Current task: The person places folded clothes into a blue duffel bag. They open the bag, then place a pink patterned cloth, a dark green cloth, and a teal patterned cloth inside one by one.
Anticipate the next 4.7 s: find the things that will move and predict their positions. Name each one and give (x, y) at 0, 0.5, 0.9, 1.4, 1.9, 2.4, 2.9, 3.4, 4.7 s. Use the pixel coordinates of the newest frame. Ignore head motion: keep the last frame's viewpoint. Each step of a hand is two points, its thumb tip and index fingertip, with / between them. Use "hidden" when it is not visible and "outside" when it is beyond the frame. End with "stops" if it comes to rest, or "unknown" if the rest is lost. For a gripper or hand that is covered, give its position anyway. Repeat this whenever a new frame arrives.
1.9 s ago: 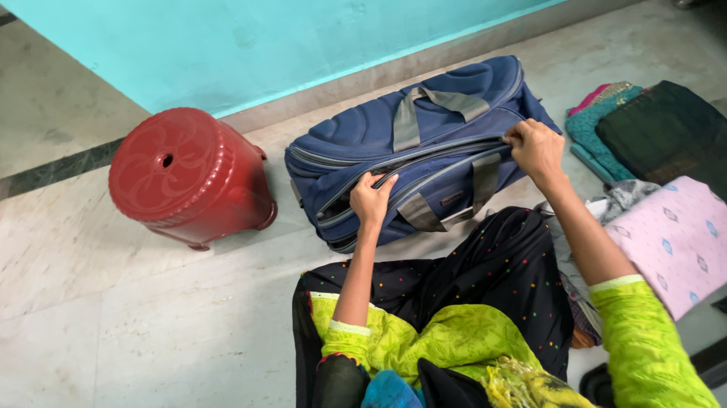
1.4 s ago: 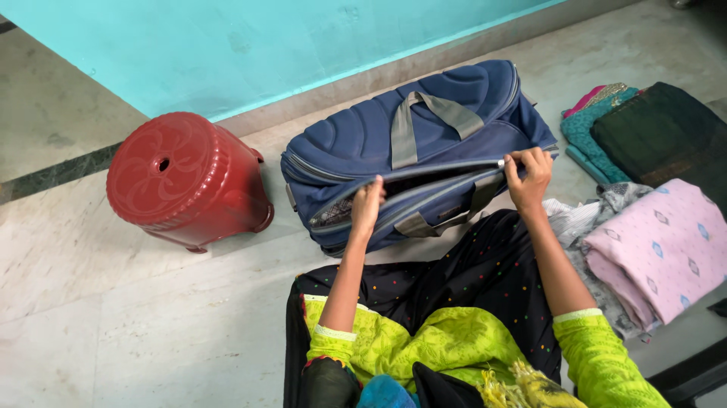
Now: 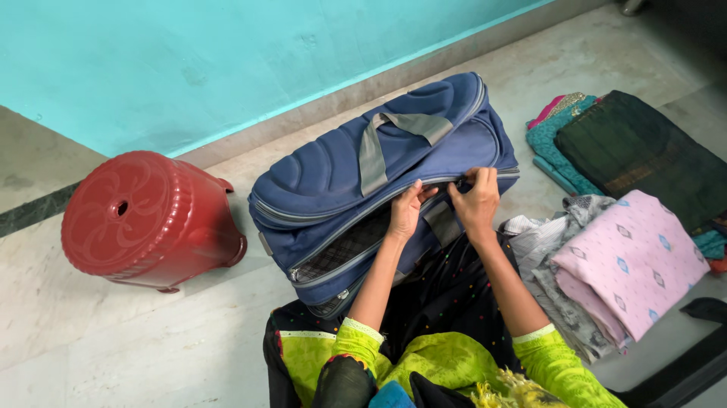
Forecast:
blue duffel bag: (381, 190) (378, 186) (375, 183) (372, 177) (369, 179) (367, 185) (374, 190) (384, 191) (370, 186)
left hand: (418, 182)/(422, 178) (437, 180)/(447, 187) (437, 180)/(450, 186) (435, 183)/(448, 191) (427, 186)/(441, 193) (431, 198)/(445, 204) (394, 212)/(399, 202) (385, 169)/(383, 152) (482, 141)/(482, 141)
right hand: (452, 181)/(471, 173) (468, 178)/(478, 177) (489, 160)/(501, 159) (503, 121)/(506, 113) (493, 132)/(495, 123) (492, 145)/(489, 144) (500, 169)/(499, 144) (513, 180)/(504, 137) (484, 166)/(488, 154)

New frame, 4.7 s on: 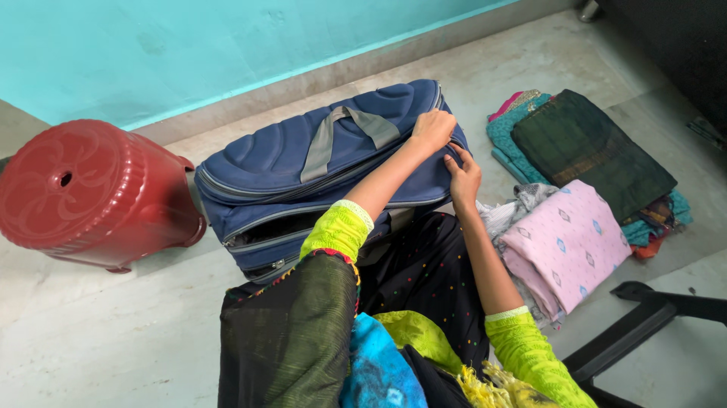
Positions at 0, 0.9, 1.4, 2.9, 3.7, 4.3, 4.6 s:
blue duffel bag: (333, 176) (327, 179) (322, 186) (315, 194) (335, 190) (330, 192) (337, 197)
left hand: (447, 132)/(447, 132) (401, 141)/(402, 137) (383, 165)/(381, 163) (356, 186)/(354, 181) (270, 200)/(269, 198) (372, 199)/(372, 182) (400, 232)/(393, 218)
right hand: (447, 157)/(451, 144) (439, 159)/(438, 152) (439, 164)/(437, 157) (374, 181)/(368, 175) (413, 151)/(412, 146) (387, 168)/(384, 161) (387, 187)/(382, 183)

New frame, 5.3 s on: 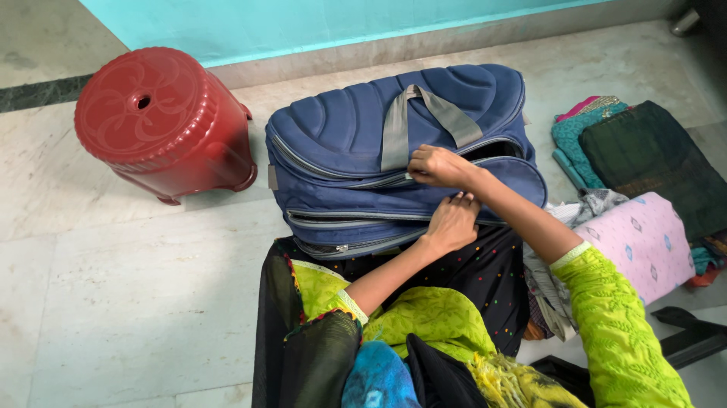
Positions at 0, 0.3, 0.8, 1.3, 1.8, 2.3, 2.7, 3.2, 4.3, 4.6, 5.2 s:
blue duffel bag: (400, 161) (399, 159) (409, 153) (408, 155) (413, 146) (471, 128) (469, 125) (460, 129) (461, 124) (466, 126) (457, 124)
left hand: (474, 224)/(474, 203) (474, 221)/(475, 211) (476, 218)/(463, 197) (351, 212)/(345, 204) (338, 193)/(317, 178) (408, 191)/(403, 180) (456, 129)/(451, 116) (469, 109)/(457, 125) (427, 120)/(417, 130) (412, 116)/(403, 128) (420, 113)/(411, 125)
right hand: (413, 178)/(416, 172) (394, 166)/(396, 160) (395, 166)/(392, 160) (417, 170)/(425, 133) (441, 79)/(447, 89) (535, 68)/(533, 83) (519, 80)/(527, 75) (492, 94)/(506, 90) (498, 87)/(513, 89) (479, 88)/(493, 84) (442, 95)/(448, 114)

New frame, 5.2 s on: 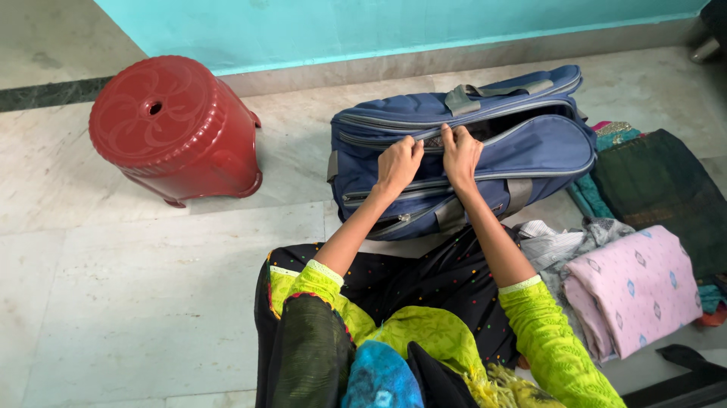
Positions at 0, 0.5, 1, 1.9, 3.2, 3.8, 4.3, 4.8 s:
left hand: (422, 141)/(413, 152) (414, 142)/(401, 150) (410, 148)/(400, 152) (386, 140)/(377, 145) (416, 172)/(412, 171) (421, 184)/(418, 183) (422, 183)/(423, 183) (424, 189)/(419, 184)
right hand: (444, 125)/(449, 142) (456, 124)/(457, 138) (416, 161)/(425, 152) (431, 147)/(440, 148) (405, 160)/(401, 151) (385, 163)/(387, 162) (368, 156)/(370, 156) (360, 151)/(359, 147)

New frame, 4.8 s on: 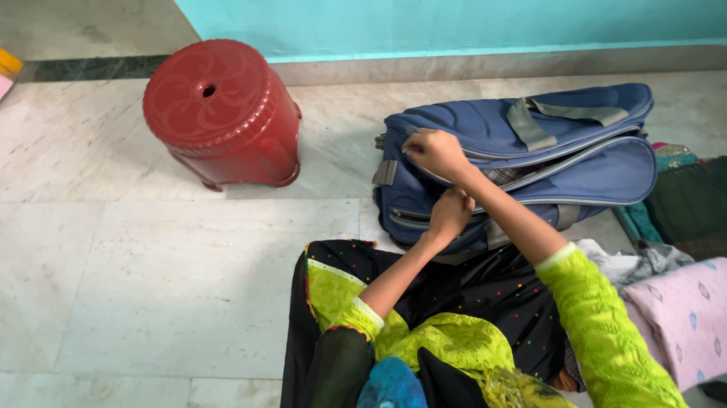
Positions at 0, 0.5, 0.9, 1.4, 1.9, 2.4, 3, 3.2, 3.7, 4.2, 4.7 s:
blue duffel bag: (511, 167) (508, 164) (524, 166) (530, 170) (524, 165) (497, 170) (489, 170) (489, 170) (495, 163) (485, 176) (486, 175)
left hand: (471, 198)/(466, 192) (478, 209)/(474, 175) (441, 167)/(445, 157) (312, 134)/(301, 132) (277, 148)/(275, 146) (236, 141)/(230, 143) (320, 151)/(291, 138) (426, 194)/(413, 141) (425, 195)/(433, 168) (418, 210)/(428, 205) (414, 231)/(427, 226)
right hand: (412, 151)/(411, 146) (557, 202)/(556, 195) (531, 215)/(531, 202) (473, 232)/(543, 197) (529, 210)/(554, 227) (489, 227)/(498, 220) (492, 215)/(490, 198) (490, 198)/(499, 151) (507, 197)/(523, 150) (504, 233)/(530, 213) (493, 236)/(523, 222)

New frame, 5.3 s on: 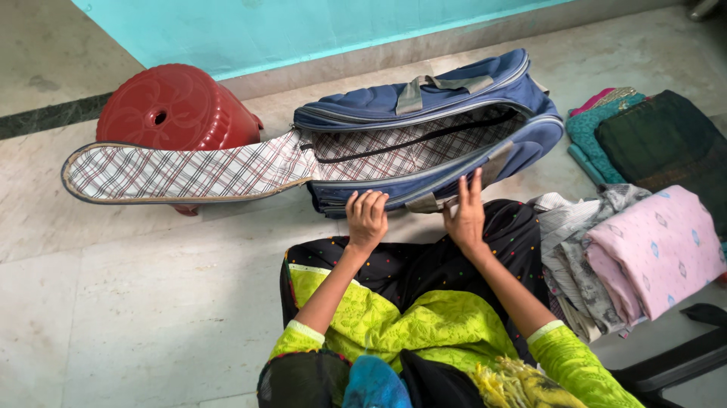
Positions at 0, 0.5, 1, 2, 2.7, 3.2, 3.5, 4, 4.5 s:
blue duffel bag: (426, 136) (420, 132) (420, 127) (417, 139) (426, 160) (423, 163) (421, 151) stops
left hand: (380, 205)/(384, 195) (379, 199)/(379, 186) (382, 197)/(380, 186) (370, 195)/(362, 178) (376, 190)/(359, 169) (382, 190)/(363, 168) (456, 215)/(450, 196) (550, 251)/(556, 225) (582, 282)/(609, 266)
right hand: (445, 205)/(465, 176) (424, 223)/(428, 196) (423, 225)/(427, 187) (427, 220)/(430, 209) (456, 253)/(457, 244) (475, 280)/(483, 271) (476, 280)/(488, 271) (631, 325)/(638, 320) (652, 316)/(687, 328)

